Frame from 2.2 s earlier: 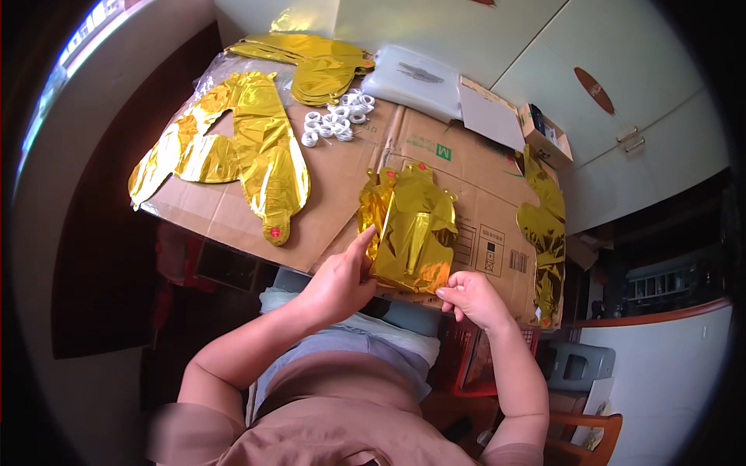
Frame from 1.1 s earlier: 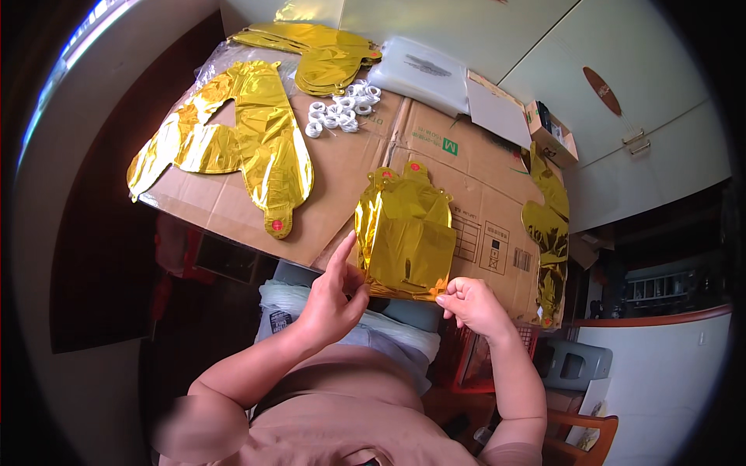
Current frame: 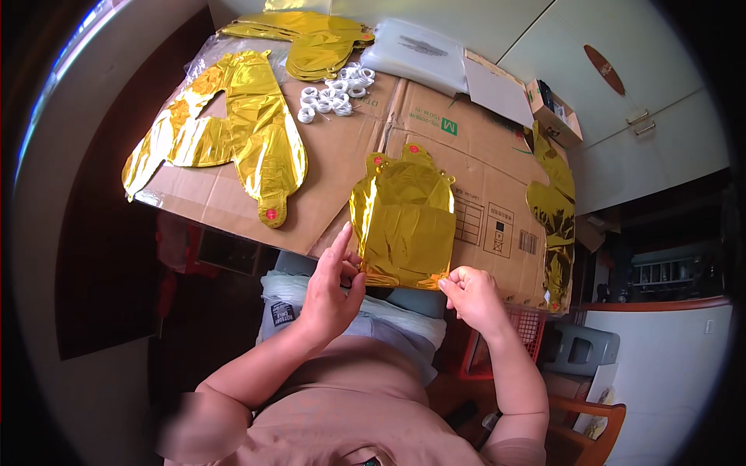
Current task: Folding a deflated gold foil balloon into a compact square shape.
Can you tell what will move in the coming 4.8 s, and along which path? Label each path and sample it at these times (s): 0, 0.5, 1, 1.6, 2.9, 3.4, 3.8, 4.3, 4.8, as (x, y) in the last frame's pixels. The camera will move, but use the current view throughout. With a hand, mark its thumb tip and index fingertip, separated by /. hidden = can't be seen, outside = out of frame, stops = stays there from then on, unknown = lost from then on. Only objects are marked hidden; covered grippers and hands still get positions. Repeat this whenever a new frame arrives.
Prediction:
left hand: (359, 278)/(346, 225) (393, 282)/(411, 256) (412, 275)/(424, 233) (413, 281)/(421, 233) (356, 268)/(345, 244) (376, 254)/(354, 218) (379, 257)/(358, 221) (370, 255)/(368, 221) (369, 235)/(380, 219)
right hand: (441, 280)/(447, 290) (442, 281)/(449, 290) (441, 272)/(450, 283) (421, 269)/(438, 225) (418, 265)/(431, 216) (405, 230)/(389, 193) (383, 210)/(383, 207) (404, 223)/(403, 218) (403, 227)/(398, 215)

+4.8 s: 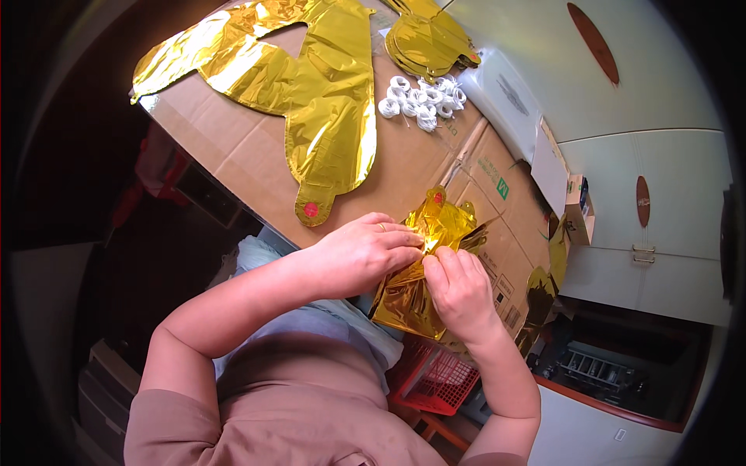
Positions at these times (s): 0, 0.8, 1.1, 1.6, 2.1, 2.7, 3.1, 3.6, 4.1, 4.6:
left hand: (397, 267)/(414, 256) (397, 263)/(414, 230) (402, 245)/(418, 220) (405, 246)/(428, 212) (405, 236)/(447, 194) (383, 304)/(399, 289) (398, 302)/(421, 278) (391, 292)/(412, 232) (395, 269)/(424, 210) (353, 298)/(338, 291)
right hand: (431, 273)/(432, 261) (432, 259)/(422, 226) (430, 260)/(424, 234) (427, 263)/(426, 245) (428, 262)/(424, 243) (420, 272)/(432, 243) (401, 288)/(432, 252) (403, 291)/(439, 257) unknown

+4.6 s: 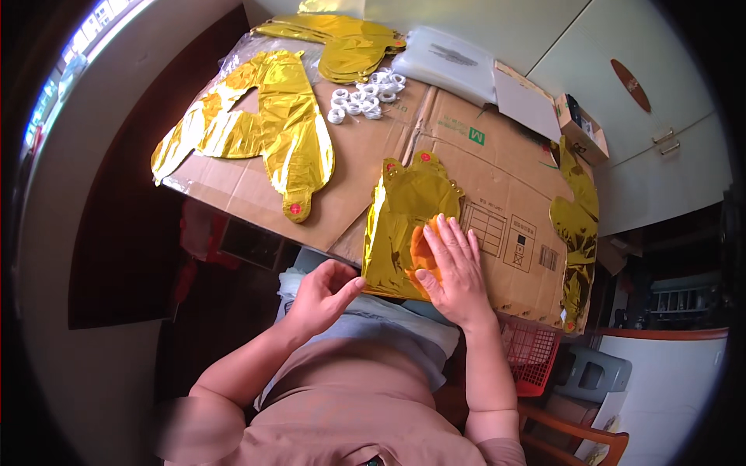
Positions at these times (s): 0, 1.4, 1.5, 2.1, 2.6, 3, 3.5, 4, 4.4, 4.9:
folded gold foil balloon: (410, 228) (437, 255) (439, 257) (429, 255) (424, 253) (420, 251) (427, 248) (422, 251) (426, 253) (430, 244)
left hand: (364, 279)/(355, 279) (375, 309)/(376, 287) (379, 316)/(377, 298) (376, 309)/(369, 311) (364, 303)/(359, 304) (369, 307)/(365, 309) (369, 295)/(364, 303) (367, 299)/(362, 304) (375, 303)/(369, 300) (432, 322)/(457, 307)
right hand: (416, 271)/(429, 228) (446, 317)/(435, 322) (448, 319)/(436, 324) (450, 329)/(462, 314) (432, 336)/(428, 330) (436, 324)/(432, 324) (450, 325)/(450, 333) (443, 322)/(442, 329) (440, 319)/(434, 333) (443, 304)/(431, 315)

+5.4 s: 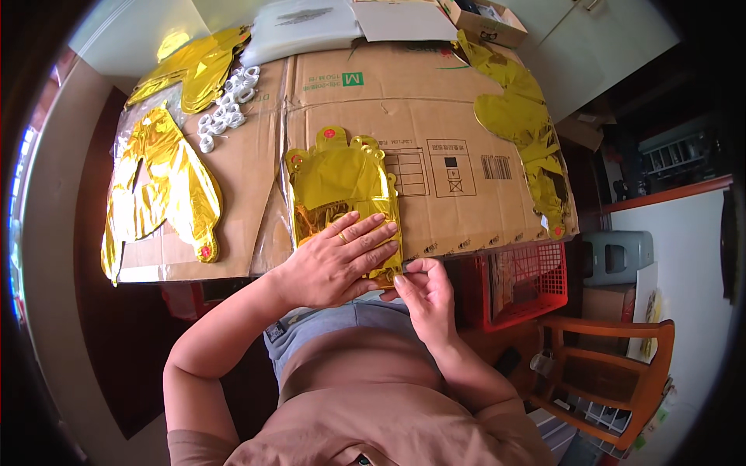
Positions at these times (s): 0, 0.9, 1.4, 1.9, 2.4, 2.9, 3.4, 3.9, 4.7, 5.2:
folded gold foil balloon: (345, 212) (345, 207) (350, 200) stops
left hand: (375, 287)/(396, 242) (371, 272)/(395, 245) (378, 260)/(407, 224) (387, 289)/(409, 240) (368, 239)/(379, 189) (354, 199)/(358, 149) (381, 251)/(405, 216) unknown
right hand: (399, 275)/(401, 269) (393, 266)/(378, 268) (395, 264)/(387, 274) (400, 263)/(390, 269) (407, 262)/(399, 272) (405, 262)/(399, 270) (403, 266)/(392, 270) (368, 271)/(355, 267) (416, 262)/(394, 269) (403, 266)/(393, 280)

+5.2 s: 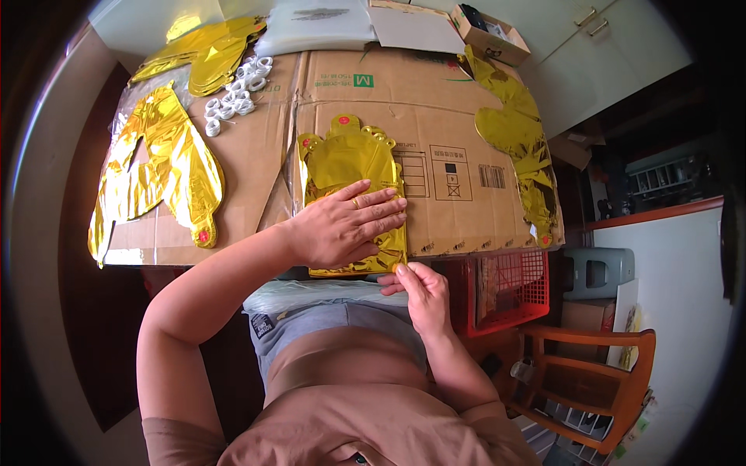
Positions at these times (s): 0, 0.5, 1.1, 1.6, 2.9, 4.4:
folded gold foil balloon: (353, 199) (354, 200) (356, 200) (356, 200) (353, 207) (352, 246)
left hand: (374, 251)/(404, 218) (376, 253)/(409, 223) (379, 253)/(409, 218) (329, 285)/(351, 245) (312, 280)/(335, 259) (311, 268)/(321, 253)
right hand: (399, 264)/(388, 278) (402, 268)/(391, 283) (400, 250)/(385, 266) (398, 251)/(389, 266) (404, 255)/(393, 272) (401, 249)/(394, 237)

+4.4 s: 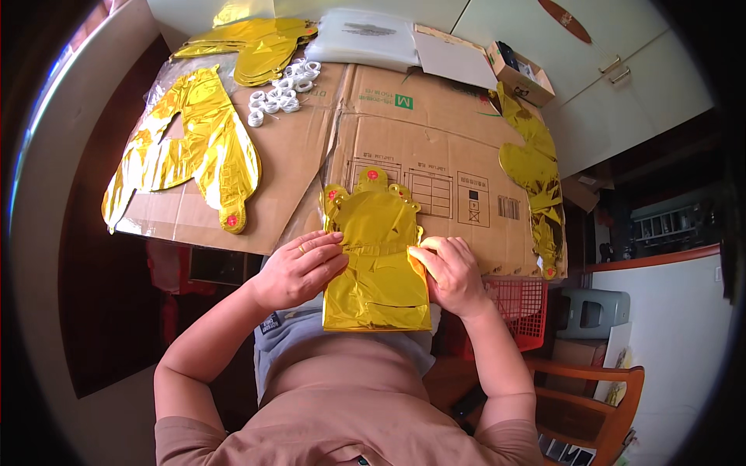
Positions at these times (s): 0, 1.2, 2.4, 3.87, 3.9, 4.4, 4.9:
folded gold foil balloon: (375, 254) (384, 206) (373, 242) (378, 213) stops
left hand: (333, 269)/(346, 256) (335, 224)/(326, 223) (320, 239)/(332, 230) (331, 231)/(320, 184) (331, 230)/(320, 183) (330, 234)/(321, 185) (330, 239)/(324, 188)
right hand: (420, 263)/(416, 250) (416, 241)/(427, 247) (421, 256)/(418, 247) (414, 240)/(429, 253) stops

